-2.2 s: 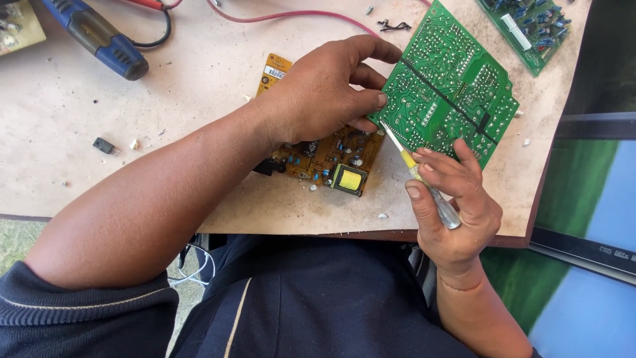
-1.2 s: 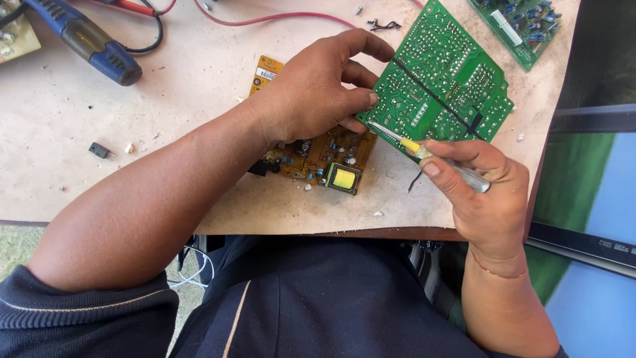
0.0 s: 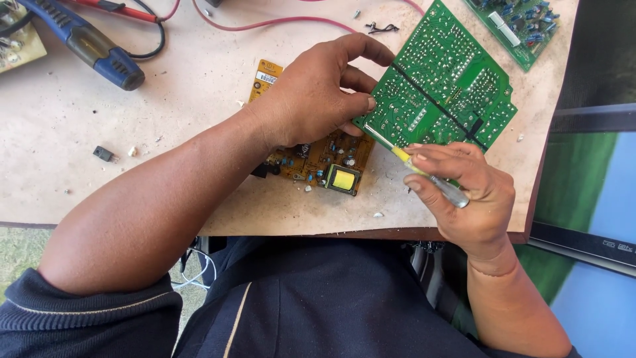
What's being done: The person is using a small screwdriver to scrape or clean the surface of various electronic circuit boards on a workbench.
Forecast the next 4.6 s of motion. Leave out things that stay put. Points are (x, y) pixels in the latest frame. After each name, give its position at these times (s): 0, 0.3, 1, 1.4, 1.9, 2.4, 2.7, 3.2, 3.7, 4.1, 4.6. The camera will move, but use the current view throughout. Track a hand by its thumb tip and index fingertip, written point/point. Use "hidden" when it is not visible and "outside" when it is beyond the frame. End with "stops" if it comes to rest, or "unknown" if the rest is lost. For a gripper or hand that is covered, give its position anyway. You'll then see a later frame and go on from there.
large circuit board with green underside and tan component side: (435, 92) (436, 92) (436, 94) (436, 100) (444, 101) (453, 105) (423, 116) (412, 132) (407, 134) stops
small screwdriver with clear and yellow handle: (415, 165) (419, 161) (420, 159) (506, 140) (556, 141) (575, 115) (547, 138) (534, 175) (476, 193) (465, 194) (461, 193)
left hand: (367, 104)/(392, 69) (365, 105)/(390, 67) (364, 106)/(392, 71) (368, 103)/(399, 68) (369, 108)/(410, 76) (371, 109)/(406, 79) (384, 92)/(391, 61) (394, 97)/(405, 64) (383, 130)/(403, 63) stops
right hand: (407, 178)/(418, 166) (420, 167)/(424, 157) (421, 164)/(425, 156) (549, 138)/(512, 122) (579, 135)/(545, 133) (522, 114)/(570, 106) (484, 142)/(534, 128) (532, 181)/(547, 148) (441, 178)/(453, 169) (430, 171)/(438, 170) (428, 168)/(437, 169)

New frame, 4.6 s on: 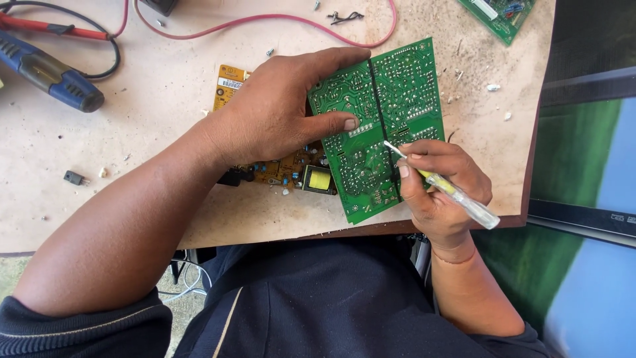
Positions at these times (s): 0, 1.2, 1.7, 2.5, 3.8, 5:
small screwdriver with clear and yellow handle: (440, 183) (437, 183) (441, 184) (450, 198) (433, 203) (441, 199)
right hand: (405, 160)/(414, 160) (404, 160)/(412, 163) (405, 160)/(417, 165) (414, 175)/(422, 178) (405, 178)/(413, 179) (410, 174)/(418, 182)

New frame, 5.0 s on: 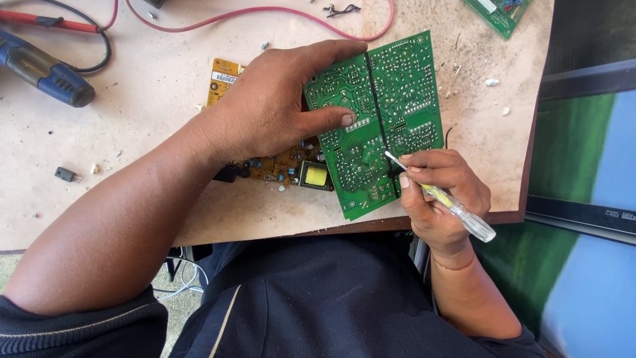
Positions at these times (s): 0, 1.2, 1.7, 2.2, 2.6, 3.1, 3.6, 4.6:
small screwdriver with clear and yellow handle: (438, 195) (444, 193) (441, 199) (447, 197) (445, 188) (453, 189) (456, 190) (472, 179)
right hand: (406, 170)/(415, 177) (414, 165)/(422, 170) (414, 172)/(419, 178) (416, 169)/(423, 176) (415, 161)/(422, 164) (418, 165)/(426, 167) (418, 165)/(426, 170) (439, 155)/(453, 158)

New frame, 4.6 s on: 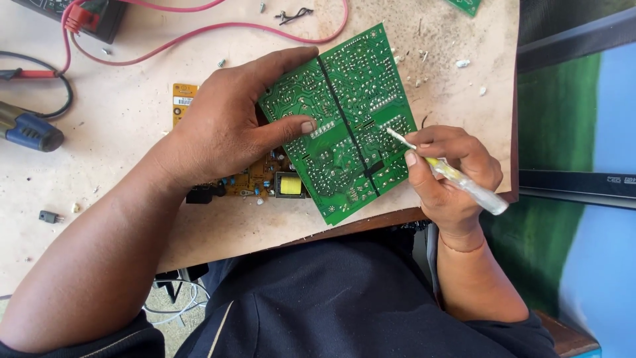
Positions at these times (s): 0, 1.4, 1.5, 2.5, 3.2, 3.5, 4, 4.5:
small screwdriver with clear and yellow handle: (445, 170) (530, 139) (515, 152) (434, 176) (437, 182) (438, 180) (457, 166) (425, 182)
left hand: (312, 125)/(310, 52) (311, 126)/(309, 51) (311, 126)/(309, 52) (311, 123)/(309, 52) (313, 122)/(311, 53) (313, 122)/(311, 52) (309, 120)/(314, 38) (299, 81)/(315, 43)
right hand: (410, 149)/(424, 151) (492, 123)/(488, 115) (480, 143)/(472, 133) (413, 156)/(411, 153) (409, 163)/(407, 164) (413, 163)/(410, 166) (451, 169)/(447, 141) (397, 190)/(394, 179)

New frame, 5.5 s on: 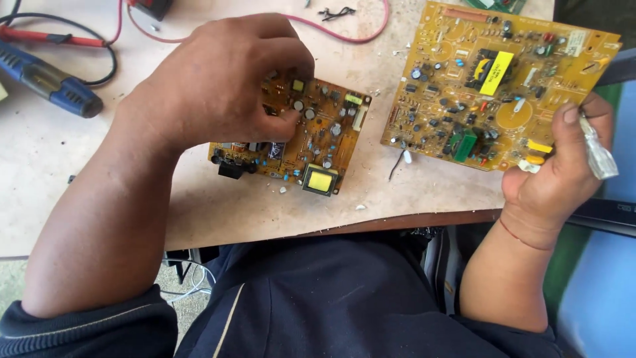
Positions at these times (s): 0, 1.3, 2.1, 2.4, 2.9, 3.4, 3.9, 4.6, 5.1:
large circuit board with green underside and tan component side: (494, 89) (420, 81) (380, 70) (376, 71) (376, 71) (376, 71) (368, 75) (401, 81) (412, 77)
small screwdriver with clear and yellow handle: (593, 142) (537, 93) (516, 6) (544, 26) (491, 81) (477, 46) (421, 37) (468, 51) (452, 168)
brown power supply board with barcode label: (293, 129) (286, 80) stops
left hand: (288, 121)/(301, 83) (349, 81)/(360, 9) (317, 58)/(312, 16) (314, 43)/outside (366, 88)/(373, 91) (354, 38)/(312, 19) (305, 78)/(328, 16) (371, 132)/(392, 87) (394, 154)/(405, 97)
right hand: (568, 111)/(572, 102) (482, 85)/(495, 74) outside (560, 3)/(504, 7) (582, 16)/(417, 12) (470, 11)/(415, 24) (370, 58)/(391, 22) (416, 68)/(429, 24) (424, 146)/(429, 138)

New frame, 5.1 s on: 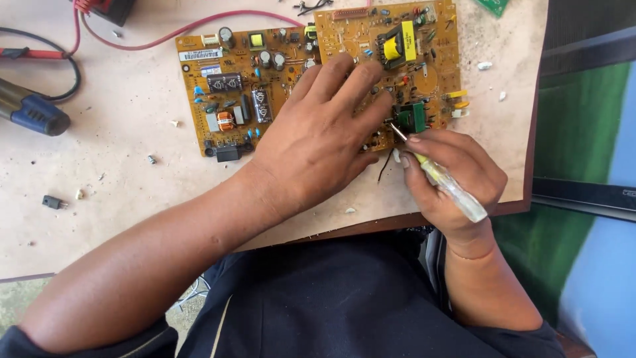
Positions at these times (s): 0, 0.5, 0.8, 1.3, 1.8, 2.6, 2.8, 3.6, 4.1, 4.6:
small screwdriver with clear and yellow handle: (437, 172) (436, 175) (444, 176) (461, 160) (441, 173) (442, 169) (439, 169) (424, 133) stops
left hand: (378, 158)/(384, 98) (383, 119)/(374, 123) (385, 100)/(379, 114) (388, 97)/(392, 110) (373, 104)/(373, 118) (363, 138)/(375, 120) (365, 137)/(373, 120) (362, 133)/(365, 129) (362, 134)/(365, 132) (382, 155)/(370, 125)
right hand: (408, 149)/(412, 141) (406, 150)/(411, 145) (410, 152)/(417, 148) (415, 143)/(423, 134) (404, 151)/(411, 146) (412, 149)/(420, 141) (408, 147)/(414, 138) (383, 109)/(396, 108) (385, 105)/(396, 108) (397, 107)/(395, 106)

